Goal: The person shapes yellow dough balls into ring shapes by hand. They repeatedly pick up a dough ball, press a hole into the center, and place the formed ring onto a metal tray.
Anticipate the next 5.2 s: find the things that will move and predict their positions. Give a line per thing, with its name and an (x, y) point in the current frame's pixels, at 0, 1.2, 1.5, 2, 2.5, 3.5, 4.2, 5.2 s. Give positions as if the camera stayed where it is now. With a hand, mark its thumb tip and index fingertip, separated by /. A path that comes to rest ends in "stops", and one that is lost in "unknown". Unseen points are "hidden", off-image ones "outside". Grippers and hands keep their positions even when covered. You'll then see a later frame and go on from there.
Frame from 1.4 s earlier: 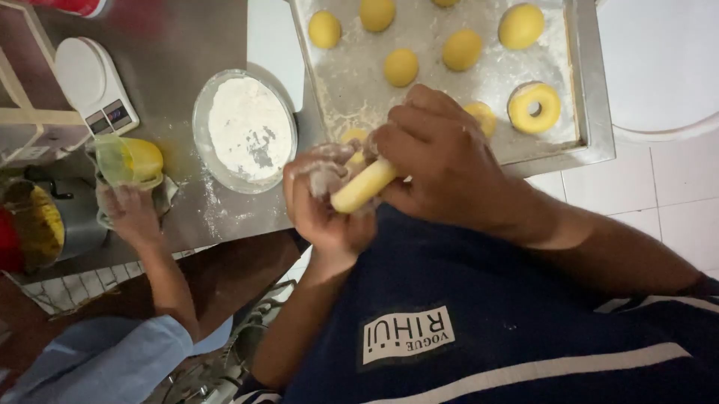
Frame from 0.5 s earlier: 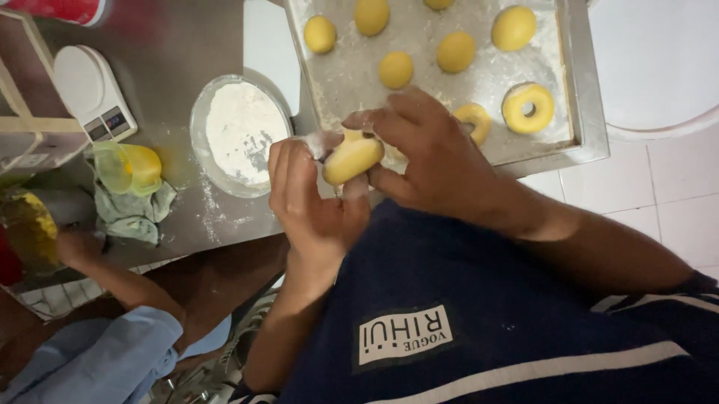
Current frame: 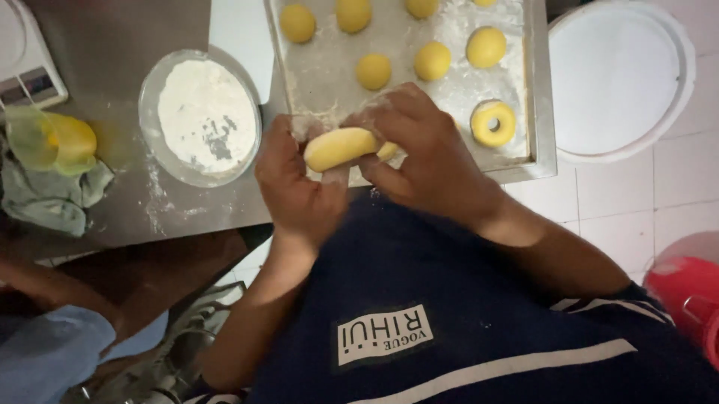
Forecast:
yellow dough ring: (340, 148) (381, 104) (371, 90) (364, 141) (333, 99) (319, 86) stops
left hand: (331, 151)/(321, 149) (359, 125)/(349, 110) (341, 126)/(330, 114) (340, 149)/(335, 117) (306, 90)/(313, 68) (283, 48)/(296, 61) (288, 146)/(292, 145) (288, 157)/(291, 153)
right hand: (364, 150)/(353, 124) (360, 117)/(363, 112) (364, 124)/(365, 126) (366, 148)/(357, 136) (333, 100)/(324, 92) (339, 80)/(322, 51) (365, 110)/(360, 55) (383, 102)/(375, 73)

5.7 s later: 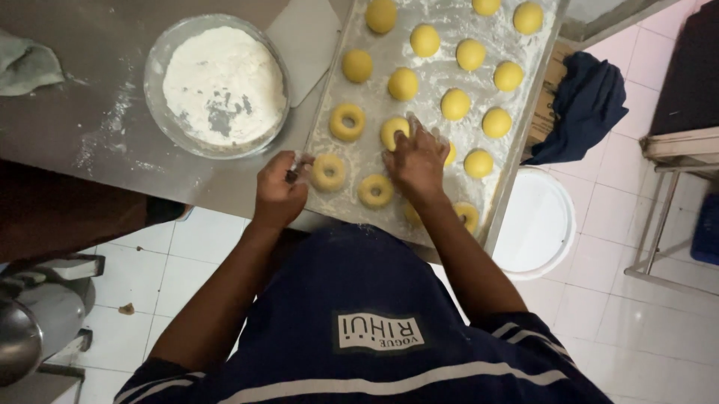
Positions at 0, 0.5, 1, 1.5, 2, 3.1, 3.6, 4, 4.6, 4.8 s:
yellow dough piece: (395, 134) (395, 135) (379, 138) (195, 94) (193, 96) (390, 147) (412, 155) (416, 164) (449, 201) (443, 212)
left hand: (304, 163)/(306, 162) (312, 178)/(312, 171) (251, 181)/(247, 184) (173, 186)/(176, 177) (149, 171)/(149, 163) (336, 121)/(379, 105) (342, 128)/(426, 135) (373, 143)/(424, 110) (455, 198)/(455, 185) (445, 213)/(432, 199)
right hand: (386, 154)/(396, 133) (383, 149)/(399, 138) (393, 134)/(382, 140) (197, 115)/(199, 92) (200, 87)/(207, 90) (423, 175)/(402, 147) (441, 180)/(411, 159) (442, 195)/(412, 180) (438, 210)/(455, 187) (433, 202)/(462, 189)

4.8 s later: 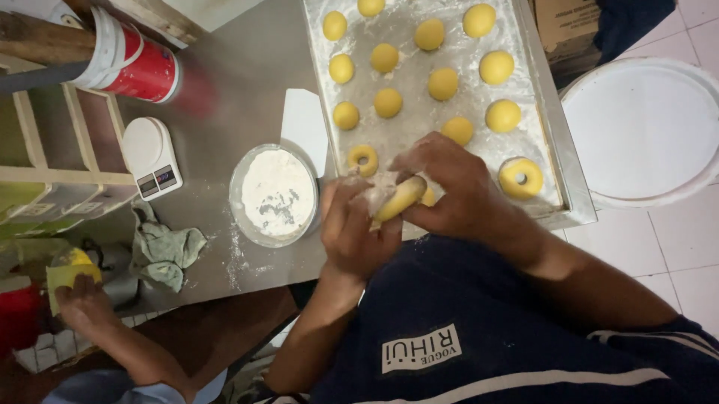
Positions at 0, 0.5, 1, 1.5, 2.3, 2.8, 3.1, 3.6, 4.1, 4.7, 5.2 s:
yellow dough piece: (399, 200) (380, 207) (382, 202) (384, 202) (394, 205) (385, 203) (381, 206) (391, 211) (387, 210) (384, 202) (381, 211)
left hand: (397, 201)/(384, 196) (371, 188)/(370, 195) (379, 187)/(368, 191) (373, 195)/(365, 190) (389, 199)/(383, 196) (381, 204)/(373, 193) (373, 200)/(358, 195) (383, 207)/(372, 212) (393, 225)/(371, 174) (377, 207)/(369, 199) (372, 213)/(369, 212)
right hand: (390, 197)/(397, 174) (389, 218)/(396, 203) (386, 210)/(398, 196) (392, 212)/(396, 190) (390, 221)/(397, 194) (389, 211)/(391, 190) (389, 212)/(390, 188) (393, 195)/(403, 195) (401, 215)/(403, 184) (392, 211)/(391, 196) (391, 215)/(394, 200)

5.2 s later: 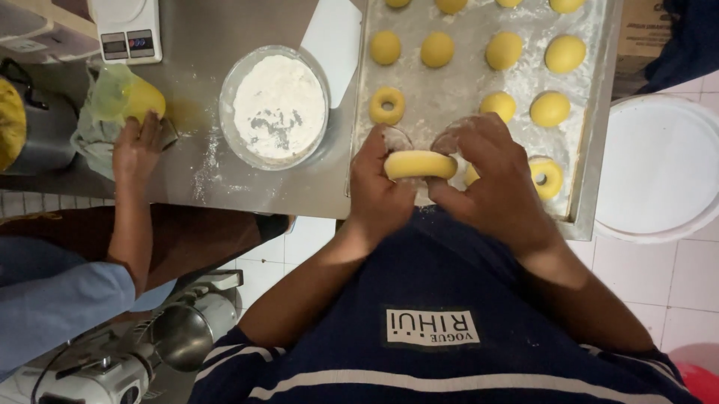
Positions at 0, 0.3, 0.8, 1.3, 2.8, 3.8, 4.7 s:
yellow dough piece: (420, 165) (422, 167) (428, 161) (425, 163) (445, 100) (447, 92) (447, 92)
left hand: (406, 164)/(406, 162) (408, 159)/(404, 153) (411, 160)/(405, 157) (409, 159)/(405, 157) (429, 107)/(438, 85) (415, 120)/(421, 103) (414, 120)/(417, 106)
right hand: (427, 173)/(439, 157) (422, 175)/(436, 163) (427, 170)/(446, 154) (429, 174)/(441, 152) (457, 119)/(458, 88) (478, 139)/(508, 95) (495, 131)/(500, 102)

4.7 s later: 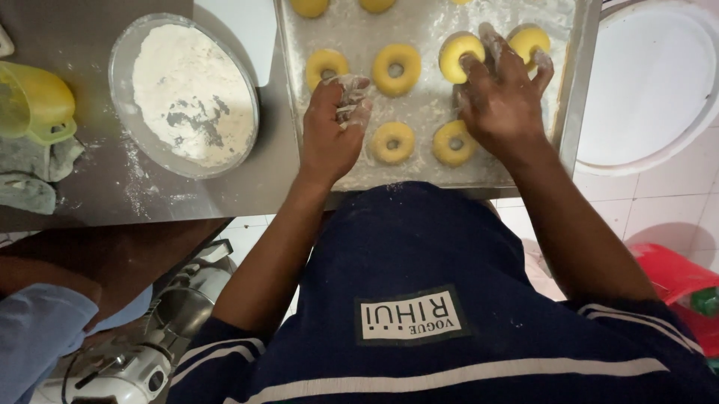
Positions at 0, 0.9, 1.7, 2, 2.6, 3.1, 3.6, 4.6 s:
yellow dough piece: (462, 57) (458, 58) (475, 2) (434, 118) (410, 135) (420, 159) (416, 171) (409, 191)
left hand: (363, 105)/(363, 84) (367, 108)/(370, 86) (379, 104)/(373, 69) (456, 170)/(405, 82) (302, 156)/(399, 95) (439, 207)/(431, 155) (405, 178)/(447, 146) (400, 185)/(392, 173)
right hand: (462, 95)/(466, 59) (441, 87)/(463, 76) (501, 2)/outside (441, 174)/(426, 150) (456, 142)/(431, 149) (476, 171)/(458, 172) (409, 173)/(415, 148) (406, 200)/(413, 183)

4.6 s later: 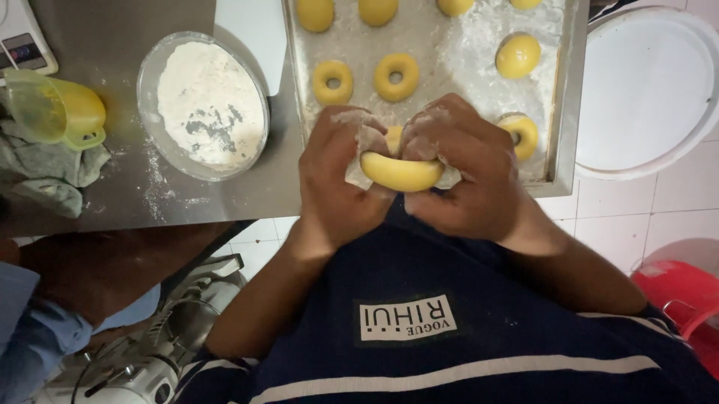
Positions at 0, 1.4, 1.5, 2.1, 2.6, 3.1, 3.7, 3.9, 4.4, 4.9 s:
yellow dough piece: (401, 172) (391, 173) (385, 167) (385, 173) (394, 164) (379, 164) (383, 165) (380, 162) (379, 175) (359, 163)
left hand: (392, 164)/(384, 153) (383, 173)/(373, 165) (371, 158)/(366, 149) (378, 163)/(357, 171) (378, 177)/(374, 122) (371, 165)/(369, 149) (374, 161)/(363, 157) (365, 168)/(358, 157) (367, 153)/(345, 176) (354, 158)/(346, 149)
right hand: (397, 178)/(404, 162) (388, 135)/(394, 127) (391, 148)/(391, 129) (395, 177)/(388, 158) (407, 165)/(383, 119) (389, 165)/(389, 151) (398, 164)/(392, 151) (385, 161)/(383, 139) (391, 166)/(402, 160) (383, 172)/(380, 146)

